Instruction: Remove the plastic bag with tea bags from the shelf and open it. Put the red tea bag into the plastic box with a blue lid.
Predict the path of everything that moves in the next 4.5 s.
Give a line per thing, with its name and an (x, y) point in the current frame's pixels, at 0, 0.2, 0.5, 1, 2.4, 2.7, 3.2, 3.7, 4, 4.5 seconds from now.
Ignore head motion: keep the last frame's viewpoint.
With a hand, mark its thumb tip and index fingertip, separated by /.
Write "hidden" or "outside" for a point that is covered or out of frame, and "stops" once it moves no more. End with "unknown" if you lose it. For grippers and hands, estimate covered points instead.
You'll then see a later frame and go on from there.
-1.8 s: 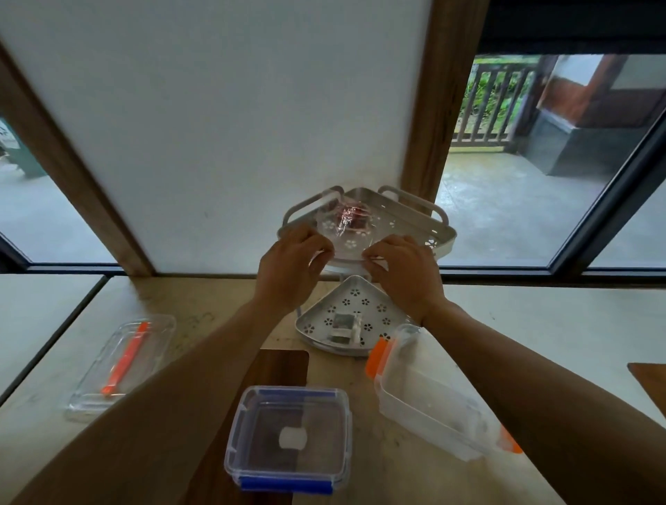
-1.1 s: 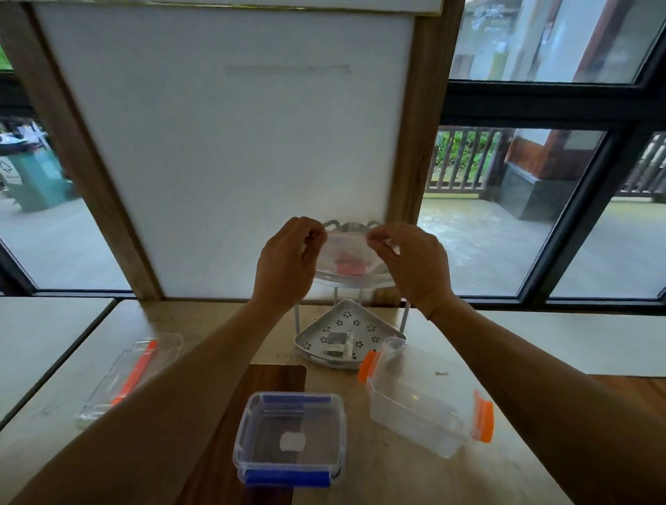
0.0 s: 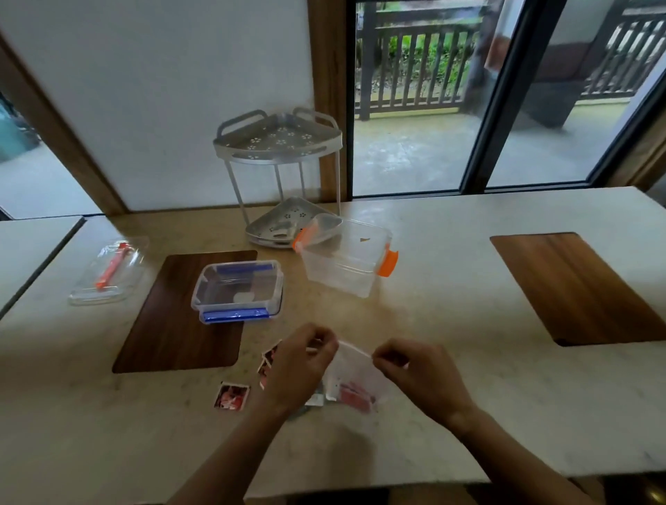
large clear zip bag: (352, 377) (372, 388) (366, 386) (347, 379) (356, 392) (350, 377) (337, 338) (275, 278) (246, 272) (218, 289)
stack of red tea bags: (356, 397) (379, 402) (380, 407) hidden (365, 413) (353, 400) (358, 365) (295, 325) (272, 323) (245, 334)
left hand: (335, 341)/(336, 339) (350, 354)/(348, 344) (355, 365)/(349, 380) (354, 381)/(359, 388) (352, 370)/(349, 377) (315, 364)/(311, 375) (295, 338)/(301, 346) (308, 324)/(296, 312) (267, 320)/(263, 307) (221, 310)/(226, 307)
right hand: (377, 361)/(375, 361) (385, 374)/(383, 374) (378, 387)/(377, 388) (355, 393)/(359, 380) (349, 377)/(354, 391) (383, 356)/(395, 367) (360, 322)/(366, 337) (291, 263)/(286, 281) (273, 246)/(279, 269) (236, 309)/(242, 309)

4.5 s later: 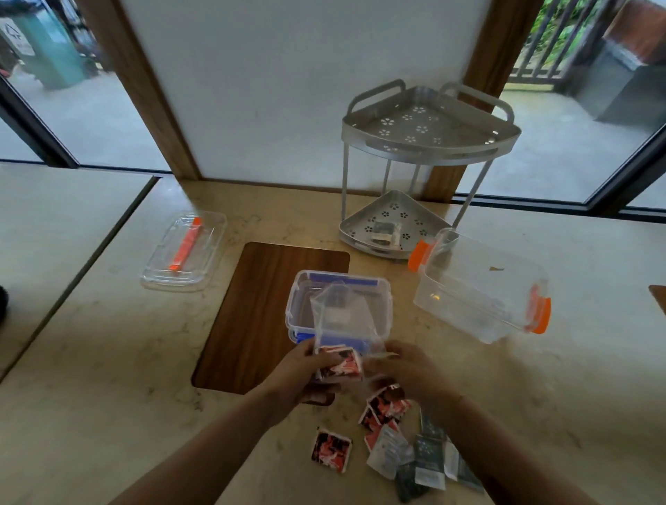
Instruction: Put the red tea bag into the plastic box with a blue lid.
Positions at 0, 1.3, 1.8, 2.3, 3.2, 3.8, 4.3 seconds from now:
large clear zip bag: (346, 333) (329, 309) (331, 326) (347, 391) outside outside outside
stack of red tea bags: (339, 363) (335, 315) stops
left hand: (341, 357)/(340, 346) (313, 308)/(319, 298) (314, 307)/(324, 303) (335, 375)/(330, 344) (557, 420)/(557, 422) (652, 462)/(654, 467) (640, 462)/(630, 454)
right hand: (363, 362)/(365, 358) (356, 315)/(358, 303) (362, 319)/(364, 304) (385, 385)/(382, 354) outside outside outside

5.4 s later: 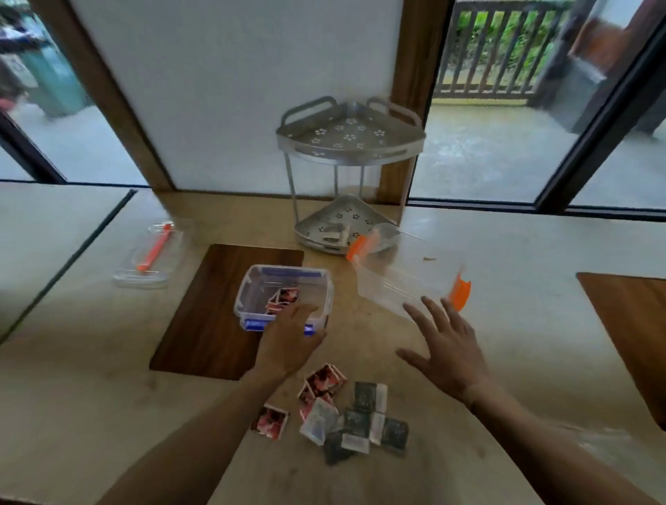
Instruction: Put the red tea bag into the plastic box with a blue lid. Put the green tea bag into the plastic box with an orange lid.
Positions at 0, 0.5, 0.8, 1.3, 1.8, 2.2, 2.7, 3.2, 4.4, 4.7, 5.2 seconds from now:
small clear zip bag: (335, 234) (335, 234) (335, 234) (335, 234) (333, 234) (330, 234) (316, 228) (333, 309) (451, 477) (442, 478) (440, 483)
stack of green tea bags: (333, 234) (333, 234) (333, 234) (333, 234) (333, 232) (330, 236) (315, 230) (332, 310) (454, 486) (444, 488) (439, 484)
left hand: (325, 329)/(316, 306) (269, 295)/(266, 278) (285, 266)/(282, 249) (309, 240)/(314, 229) (320, 241)/(324, 239) (318, 229)/(321, 229) (301, 213)/(305, 211) (323, 281)/(328, 280) (453, 456)/(446, 470) (433, 462)/(438, 469) (445, 458)/(443, 466)
right hand: (398, 348)/(408, 302) (331, 303)/(343, 268) (336, 269)/(345, 247) (338, 241)/(343, 233) (341, 241)/(342, 242) (341, 228)/(341, 234) (328, 211)/(328, 217) (350, 294)/(343, 289) (453, 464)/(457, 471) (441, 489)/(435, 444) (438, 479)/(446, 464)

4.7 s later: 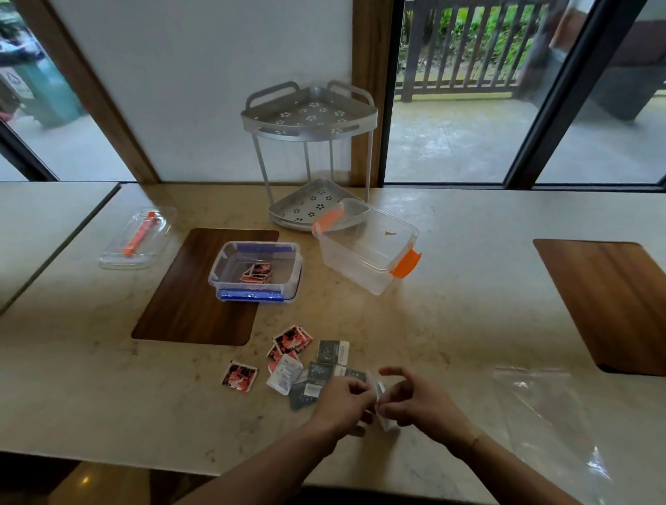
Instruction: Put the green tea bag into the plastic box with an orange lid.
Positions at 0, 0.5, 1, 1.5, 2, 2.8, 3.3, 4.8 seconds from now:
small clear zip bag: (385, 406) (383, 410) (376, 394) (376, 398) (376, 397) (383, 371) (405, 362) (349, 242)
stack of green tea bags: (387, 414) (383, 412) (378, 410) (377, 410) (376, 408) (382, 378) (397, 364) (356, 262)
left hand: (375, 391)/(380, 397) (386, 387)/(384, 393) (374, 382)/(377, 387) (379, 383)/(380, 387) (376, 375)/(377, 384) (369, 353)/(364, 350) (401, 345)/(394, 344) (332, 259)/(340, 240)
right hand: (380, 410)/(378, 376) (378, 403)/(387, 393) (378, 385)/(379, 396) (379, 372)/(380, 386) (380, 374)/(385, 389) (414, 367)/(422, 371) (428, 387)/(418, 340) (352, 238)/(354, 246)

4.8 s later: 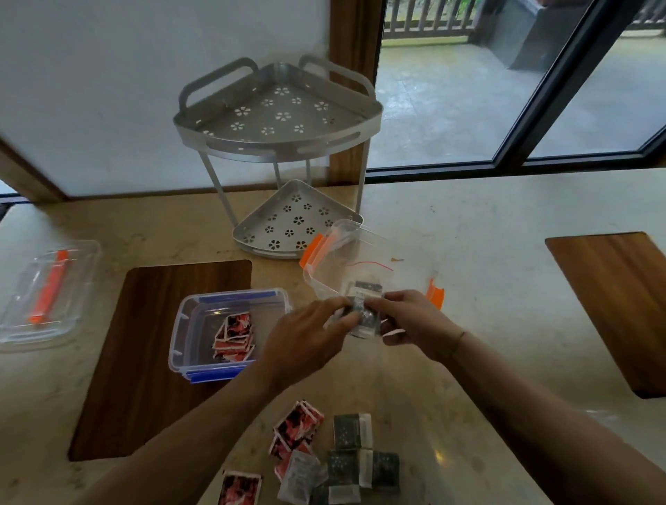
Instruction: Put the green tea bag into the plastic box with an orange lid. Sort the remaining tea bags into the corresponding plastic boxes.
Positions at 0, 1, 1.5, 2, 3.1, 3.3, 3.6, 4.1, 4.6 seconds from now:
small clear zip bag: (364, 302) (363, 287) (361, 279) (397, 289) (525, 479) (526, 489) (522, 474) stops
stack of green tea bags: (364, 307) (364, 293) (361, 290) stops
left hand: (345, 332)/(355, 307) (353, 264)/(364, 265) (354, 250)/(361, 247) (394, 272)/(398, 265) outside outside outside outside/(400, 486) (254, 499)/(260, 470)
right hand: (368, 297)/(367, 300) (380, 271)/(374, 271) (381, 258)/(375, 258) (433, 278)/(425, 272) outside outside outside outside/(442, 474) (336, 480)/(333, 463)

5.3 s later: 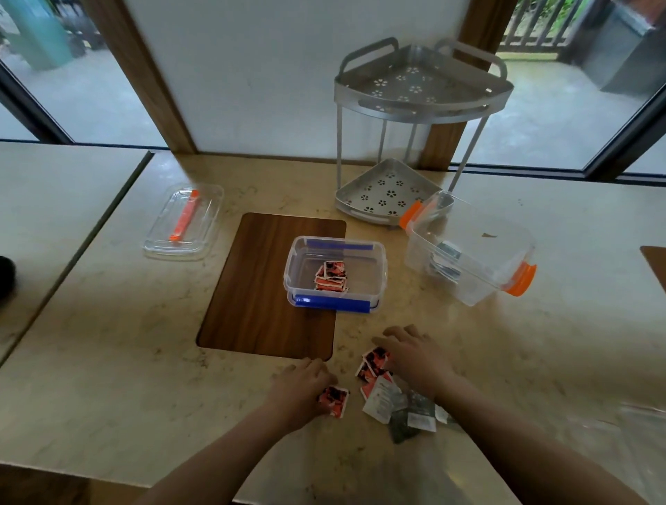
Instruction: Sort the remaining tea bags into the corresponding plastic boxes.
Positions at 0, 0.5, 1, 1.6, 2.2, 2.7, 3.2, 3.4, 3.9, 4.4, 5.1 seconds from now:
red tea bag: (333, 401) (335, 400) (339, 389) (353, 385) (367, 380) (367, 396) (377, 402) (370, 394) (341, 328) (349, 255) (358, 268)
bunch of red tea bags: (377, 362) (381, 367) (398, 362) (394, 352) (390, 363) (415, 368) (418, 376) (416, 374) (393, 319) (369, 261) (368, 271)
left hand: (333, 401)/(339, 373) (332, 401)/(336, 380) (343, 395)/(347, 382) (377, 374)/(392, 368) (372, 380)/(368, 373) (372, 404)/(381, 382) (384, 412)/(380, 394) (379, 407)/(373, 386) (343, 314)/(347, 310) (355, 259)/(352, 261) (365, 281)/(358, 280)
right hand: (382, 357)/(371, 332) (384, 356)/(381, 343) (405, 367)/(405, 363) (393, 354)/(386, 330) (393, 355)/(394, 347) (419, 369)/(420, 354) (421, 376)/(424, 362) (417, 374)/(420, 359) (392, 314)/(397, 306) (366, 256)/(371, 249) (371, 265)/(371, 259)

